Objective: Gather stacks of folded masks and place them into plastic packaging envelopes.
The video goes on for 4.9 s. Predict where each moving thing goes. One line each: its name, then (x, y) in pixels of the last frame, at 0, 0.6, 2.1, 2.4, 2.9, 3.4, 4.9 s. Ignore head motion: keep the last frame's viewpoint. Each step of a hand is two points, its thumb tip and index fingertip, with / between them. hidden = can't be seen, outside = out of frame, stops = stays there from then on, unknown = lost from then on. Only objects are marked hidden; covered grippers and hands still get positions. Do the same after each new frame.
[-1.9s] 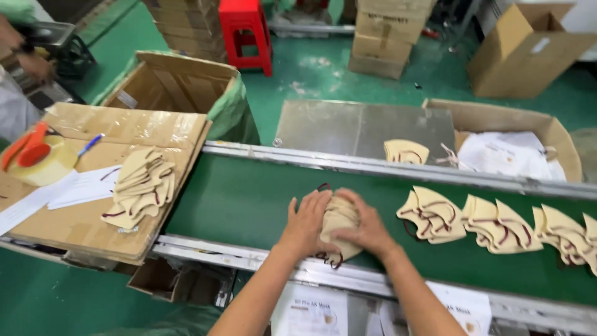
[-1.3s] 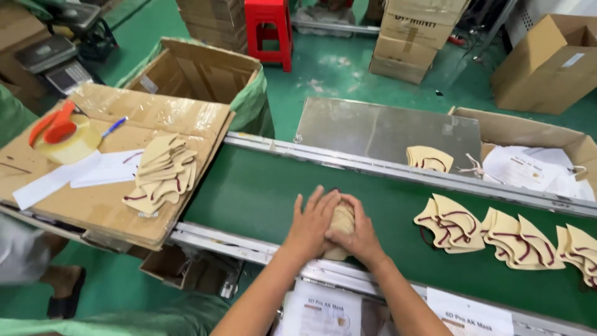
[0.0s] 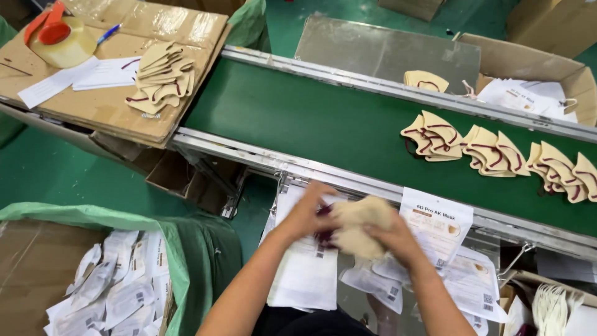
stack of beige folded masks: (356, 227) (356, 209) (362, 210) (359, 218) (371, 243) hidden hidden
stack of beige folded masks: (433, 137) (433, 137) (433, 137) (433, 137) (433, 137) (433, 137) (302, 98)
white printed plastic envelope: (305, 252) (330, 242) (326, 229) (344, 256) (360, 257) (342, 266) (401, 245)
left hand: (336, 217)/(329, 196) (331, 229)/(335, 220) (353, 248)/(352, 227) (349, 245)/(333, 208) (369, 258)/(354, 234) (341, 247)/(337, 242) (294, 109)/(285, 106)
right hand: (361, 230)/(363, 205) (347, 230)/(349, 198) (375, 241)/(354, 206) (378, 238)/(363, 223) (383, 256)/(371, 242) (370, 258)/(368, 227) (398, 149)/(415, 134)

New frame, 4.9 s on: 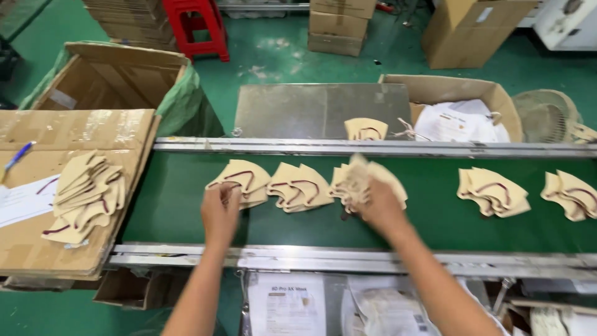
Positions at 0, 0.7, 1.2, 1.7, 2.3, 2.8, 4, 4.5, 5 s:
stack of beige folded masks: (242, 182) (287, 188) (331, 201) (327, 212) (325, 204) (319, 223) (338, 298) (368, 264) (340, 312)
white printed plastic envelope: (286, 304) (286, 304) (286, 304) (286, 304) (286, 304) (286, 304) (286, 304) outside outside
left hand: (238, 190)/(229, 188) (270, 168)/(281, 188) (326, 229)/(320, 188) (321, 225)/(323, 180) (318, 226)/(322, 184) (313, 232)/(301, 195) (322, 285)/(299, 252) (282, 292)/(281, 291) outside/(307, 322)
right hand: (355, 203)/(367, 183) (283, 207)/(295, 179) (322, 230)/(338, 171) (324, 228)/(332, 175) (325, 214)/(335, 167) (323, 207)/(320, 198) (347, 281)/(341, 255) (372, 254)/(373, 228) (328, 318)/(323, 282)

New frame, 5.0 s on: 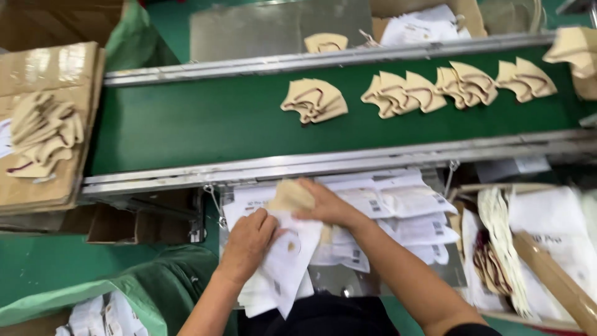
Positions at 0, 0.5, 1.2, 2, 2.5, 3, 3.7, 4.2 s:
stack of beige folded masks: (294, 199) (330, 230) (289, 188) (304, 205) hidden hidden hidden hidden
white printed plastic envelope: (287, 257) (266, 235) (258, 221) (289, 242) (301, 243) (300, 257) (329, 235) (324, 242)
left hand: (283, 234)/(273, 220) (287, 225)/(285, 218) (295, 227)/(294, 222) (303, 230)/(285, 206) (298, 227)/(293, 220) (294, 228)/(290, 224) (331, 222)/(324, 216) (314, 211)/(306, 214)
right hand: (294, 218)/(289, 191) (326, 212)/(317, 189) (294, 205)/(275, 173) (315, 223)/(305, 213) (317, 231)/(306, 224) (297, 237)/(298, 224) (330, 232)/(334, 222) (354, 263)/(349, 254)

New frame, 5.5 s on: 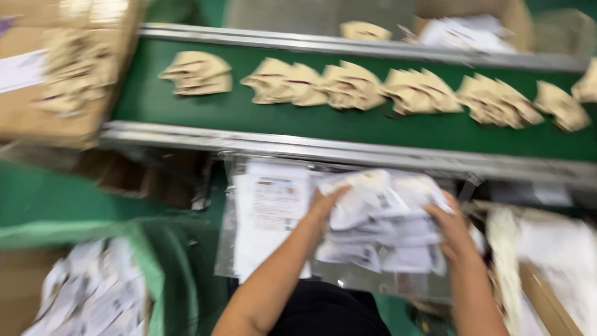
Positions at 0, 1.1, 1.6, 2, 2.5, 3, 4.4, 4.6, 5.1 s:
stack of beige folded masks: (197, 74) (237, 69) (215, 73) (238, 71) (325, 92) (348, 94) (329, 99) (325, 110) (306, 77)
left hand: (351, 188)/(349, 185) (225, 55)/(193, 48) (204, 71)/(190, 69) (239, 74)/(240, 73) (320, 88)/(304, 83) (342, 106)/(340, 55) (327, 112)/(335, 59) (325, 110)/(335, 60) (243, 63)/(228, 47)
right hand: (427, 208)/(431, 190) (361, 98)/(381, 74) (276, 81)/(276, 58) (244, 101)/(249, 70) (387, 84)/(389, 81) (348, 103)/(378, 46) (318, 106)/(330, 76) (318, 102)/(321, 77) (297, 70)/(303, 65)

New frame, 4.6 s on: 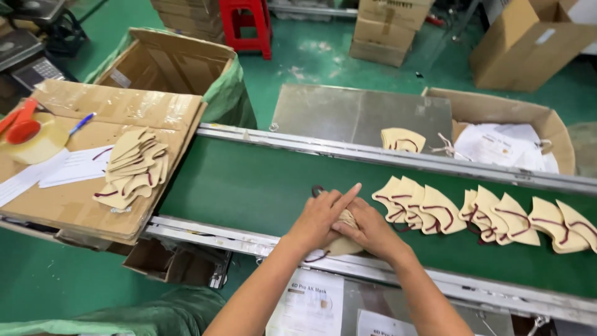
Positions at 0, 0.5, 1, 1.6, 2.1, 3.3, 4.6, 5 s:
stack of beige folded masks: (343, 231) (321, 196) (324, 208) (319, 203) (364, 239) (375, 307) (354, 306) (358, 328)
white printed plastic envelope: (310, 304) (310, 304) (310, 304) (310, 304) (308, 320) outside outside outside
left hand: (344, 232)/(352, 183) (258, 190)/(243, 174) (313, 224)/(313, 168) (310, 215)/(315, 176) (310, 271)/(302, 271) outside outside outside/(335, 331)
right hand: (335, 224)/(337, 197) (312, 191)/(318, 183) (307, 200)/(314, 184) (309, 226)/(315, 188) (368, 239)/(372, 216) outside/(366, 296) outside/(351, 315) outside

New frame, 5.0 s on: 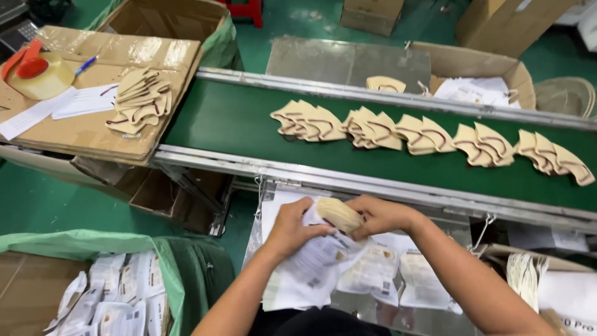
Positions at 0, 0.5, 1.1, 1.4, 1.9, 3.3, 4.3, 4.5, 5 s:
stack of beige folded masks: (309, 121) (309, 121) (309, 121) (309, 121) (309, 121) (248, 113) (279, 124) (275, 127) (332, 107)
white printed plastic envelope: (319, 250) (336, 246) (338, 250) (338, 245) (351, 246) hidden hidden hidden hidden
left hand: (331, 233)/(319, 212) (346, 236)/(334, 221) (327, 221)/(324, 217) (334, 216)/(331, 217) (354, 222)/(350, 217) (231, 126)/(221, 126) (269, 138)/(268, 129) (270, 136)/(267, 130) (329, 139)/(327, 114)
right hand: (355, 239)/(339, 226) (355, 247)/(346, 239) (329, 228)/(329, 220) (356, 259)/(352, 245) (364, 250)/(362, 243) (261, 131)/(270, 113) (313, 138)/(311, 130) (347, 133)/(346, 126) (345, 143)/(368, 101)

